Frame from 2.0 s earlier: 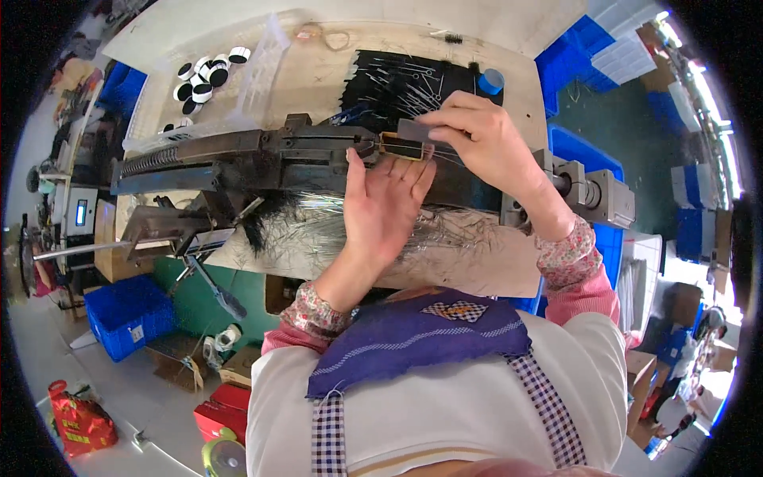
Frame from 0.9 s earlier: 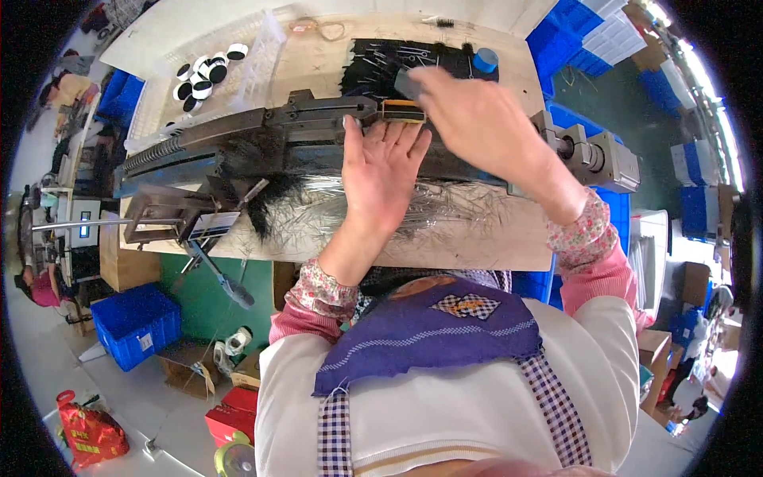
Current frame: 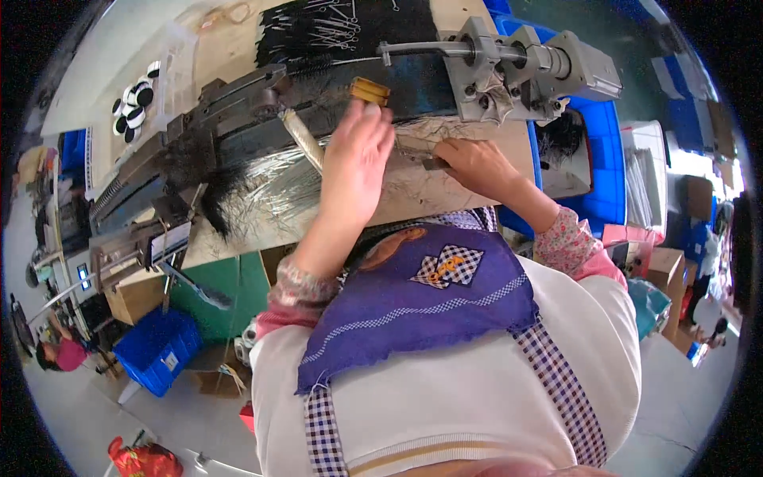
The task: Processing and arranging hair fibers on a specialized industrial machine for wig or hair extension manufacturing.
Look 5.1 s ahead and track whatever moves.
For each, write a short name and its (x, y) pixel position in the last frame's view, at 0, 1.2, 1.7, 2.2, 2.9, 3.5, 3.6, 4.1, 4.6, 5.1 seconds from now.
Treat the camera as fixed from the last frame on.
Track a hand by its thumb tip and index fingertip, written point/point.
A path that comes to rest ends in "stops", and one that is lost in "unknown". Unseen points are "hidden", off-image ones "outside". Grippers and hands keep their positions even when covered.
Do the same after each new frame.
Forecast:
flat gray metal plate: (434, 163) (368, 50) (338, 32) (338, 65) (285, 78) hidden hidden hidden (321, 23) (307, 47)
small yellow fiber holder: (370, 91) (370, 91) (370, 91) (370, 91) (370, 91) (389, 94) (408, 129) (422, 64) (340, 59) (307, 70)
pale wrapped clamp lever: (303, 137) (306, 130) (201, 168) (201, 168) (287, 140) (293, 139) stops
wire stem with black bristles: (340, 62) (324, 65) hidden hidden hidden hidden hidden hidden hidden hidden
wire stem with black bristles: hidden hidden (279, 196) (316, 65) (324, 63) (330, 61) stops
left hand: (352, 110)/(368, 99) (331, 151)/(349, 158) (252, 208)/(274, 197) (311, 77)/(312, 76) (321, 137)/(304, 134) (197, 207)/(211, 201) (214, 194)/(231, 191) (319, 70)/(337, 79) (313, 66)/(337, 78) (257, 83)/(331, 50)
right hand: (448, 166)/(443, 154) (388, 51)/(374, 46) (371, 33)/(357, 22) (344, 66)/(338, 56) (296, 73)/(291, 65) (386, 88)/(404, 78) (407, 116)/(421, 103) (444, 55)/(424, 39) (324, 47)/(312, 46) (341, 51)/(308, 32)

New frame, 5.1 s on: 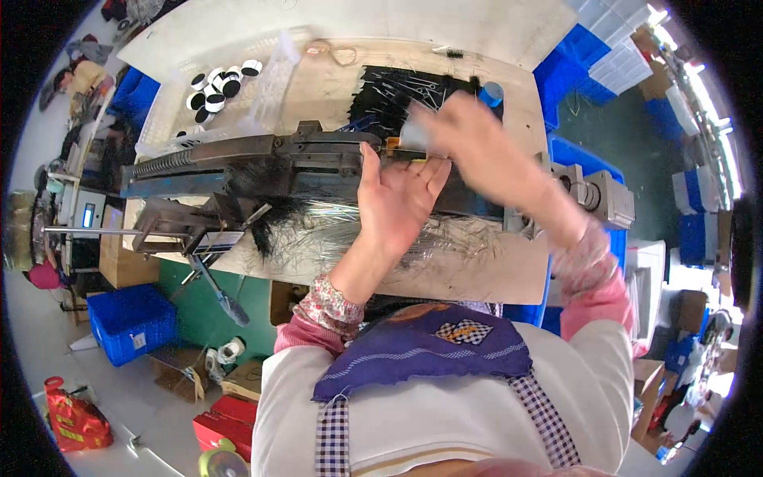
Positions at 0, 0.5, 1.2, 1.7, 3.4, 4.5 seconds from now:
flat gray metal plate: (415, 131) (402, 143) (423, 115) (405, 140) (488, 259) (437, 160)
small yellow fiber holder: (403, 148) (408, 155) (407, 145) (405, 152) (457, 185) (457, 185)
left hand: (361, 141)/(427, 139) (354, 152)/(412, 146) (348, 151)/(406, 144) (351, 153)/(404, 140) (294, 265)/(274, 239) (393, 221)/(399, 224)
right hand: (439, 146)/(420, 118) (427, 147)/(418, 140) (443, 120)/(437, 106) (430, 143)/(426, 134) (483, 265)/(484, 248) (452, 167)/(448, 155)

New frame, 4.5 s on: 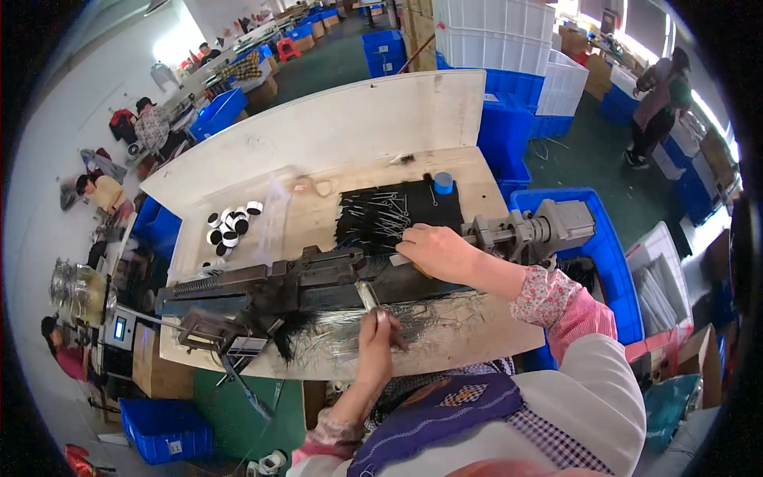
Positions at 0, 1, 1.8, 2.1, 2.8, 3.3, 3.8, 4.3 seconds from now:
flat gray metal plate: (399, 259) (399, 260) (363, 258) (358, 269) (365, 254) hidden hidden hidden
pale wrapped clamp lever: (368, 299) (299, 315) (303, 306) (311, 304) (302, 305) (359, 305) stops
wire stem with black bristles: hidden hidden (351, 259) (351, 259) (352, 257) (383, 256) stops
left hand: (379, 316)/(385, 318) (402, 269)/(399, 277) (292, 282)/(320, 287) (310, 284)/(339, 282) (289, 286)/(316, 276) (325, 330)/(334, 335) (264, 338)/(276, 339) (411, 258)/(418, 273)
right hand: (413, 260)/(406, 252) (410, 272)/(410, 259) (361, 263)/(359, 255) (368, 266)/(365, 263) (362, 260)/(361, 256) (398, 284)/(389, 276) (433, 262)/(439, 262) (431, 279)/(432, 276)

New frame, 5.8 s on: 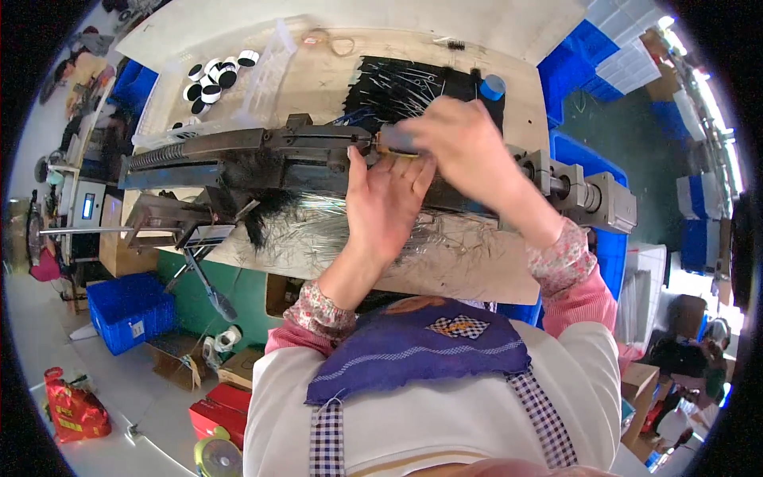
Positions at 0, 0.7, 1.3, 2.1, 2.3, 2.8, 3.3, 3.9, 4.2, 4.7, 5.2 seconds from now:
flat gray metal plate: (399, 140) (402, 123) (408, 110) (456, 242) (459, 239) (530, 223) (487, 197) (431, 168) (430, 158) (427, 141) (380, 133)
small yellow fiber holder: (398, 147) (399, 143) (397, 143) (426, 160) (435, 177) stops
pale wrapped clamp lever: (372, 205) (372, 205) (372, 205) (372, 205) (372, 205) (372, 205) (372, 205) (300, 189) (300, 204) (300, 204) (317, 185)
blue-gray cutter handle: (222, 305) (222, 305) (222, 305) (222, 305) (222, 305) (189, 310) (229, 297) stops
wire stem with black bristles: (416, 149) (416, 149) (416, 149) (416, 149) (416, 149) (416, 149) (416, 149) (409, 160) (423, 89) hidden hidden
wire stem with black bristles: hidden hidden hidden hidden hidden hidden hidden hidden (411, 235) (410, 144) (420, 150)
left hand: (348, 148)/(410, 138) (349, 143)/(407, 136) (336, 145)/(395, 145) (404, 163)/(418, 159) (406, 213)/(415, 195) (200, 296)/(170, 297) (387, 258)/(391, 241) (257, 182)/(274, 177) (409, 239)/(402, 251) (390, 154)/(390, 149) (303, 157)/(344, 167)
right hand: (428, 154)/(406, 134) (425, 130)/(417, 121) (425, 133)/(427, 115) (467, 245)/(463, 230) (464, 244)/(463, 230) (509, 226)/(507, 213) (470, 198)/(457, 187) (455, 164)/(450, 156) (442, 99)/(445, 91) (425, 152)/(425, 138) (384, 143)/(383, 130)

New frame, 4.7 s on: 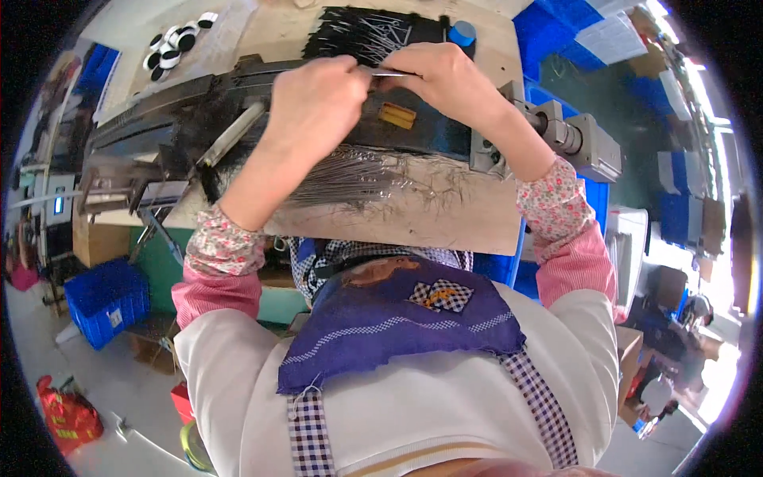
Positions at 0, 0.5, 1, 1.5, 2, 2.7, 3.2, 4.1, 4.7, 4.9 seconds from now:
flat gray metal plate: (393, 74) (342, 71) (385, 113) (455, 159) (433, 108) (394, 36) (374, 74) (390, 157) (397, 194) (410, 195)
small yellow fiber holder: (397, 116) (397, 116) (425, 146) (451, 177) (436, 62) (364, 75) (361, 81) (345, 71) (388, 97) (392, 113)
pale wrapped clamp lever: (234, 134) (266, 114) (332, 136) stops
wire stem with black bristles: (372, 72) (383, 76) (395, 80) stops
left hand: (353, 90)/(353, 85) (257, 95)/(299, 99) (197, 168)/(225, 170) (345, 114)/(360, 133) (366, 79)/(379, 96) (320, 66)/(389, 66) (307, 90)/(371, 80) (293, 78)/(345, 85) (363, 94)/(376, 93) (374, 143)/(398, 122)
right hand: (390, 86)/(391, 72) (346, 81)/(346, 69) (399, 129)/(396, 119) (447, 167)/(463, 157) (462, 70)/(445, 49) (405, 49)/(389, 29) (400, 71)/(392, 62) (381, 94)/(386, 80) (405, 200)/(394, 173) (397, 200)/(389, 177)

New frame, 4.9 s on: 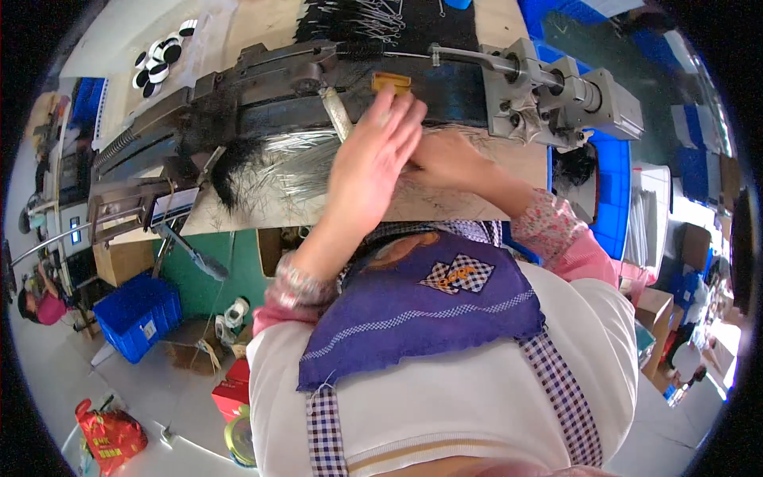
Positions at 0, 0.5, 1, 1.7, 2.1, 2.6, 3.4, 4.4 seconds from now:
flat gray metal plate: (425, 165) (456, 165) (502, 163) (395, 62) (386, 58) (374, 52) (356, 96) hidden
small yellow fiber holder: (391, 82) (391, 82) (391, 82) (391, 82) (391, 82) (391, 82) hidden (487, 67)
pale wrapped clamp lever: (336, 114) (336, 114) (336, 114) (304, 94) (235, 133) stops
blue-gray cutter handle: (211, 267) (177, 287) (207, 268) stops
wire stem with black bristles: hidden hidden hidden hidden (414, 110) (353, 56) (360, 54) (360, 54)
left hand: (378, 116)/(401, 92) (187, 276)/(163, 287) (472, 156)/(458, 94) (263, 99)/(282, 99) (414, 125)/(410, 124) (330, 77)/(338, 64) (287, 136)/(300, 148) (388, 56)/(400, 71)
right hand: (413, 171)/(402, 148) (452, 172)/(448, 159) (505, 152)/(503, 122) (418, 59)/(396, 44) outside (371, 60)/(365, 47) (372, 81)/(348, 69) (504, 58)/(501, 41)

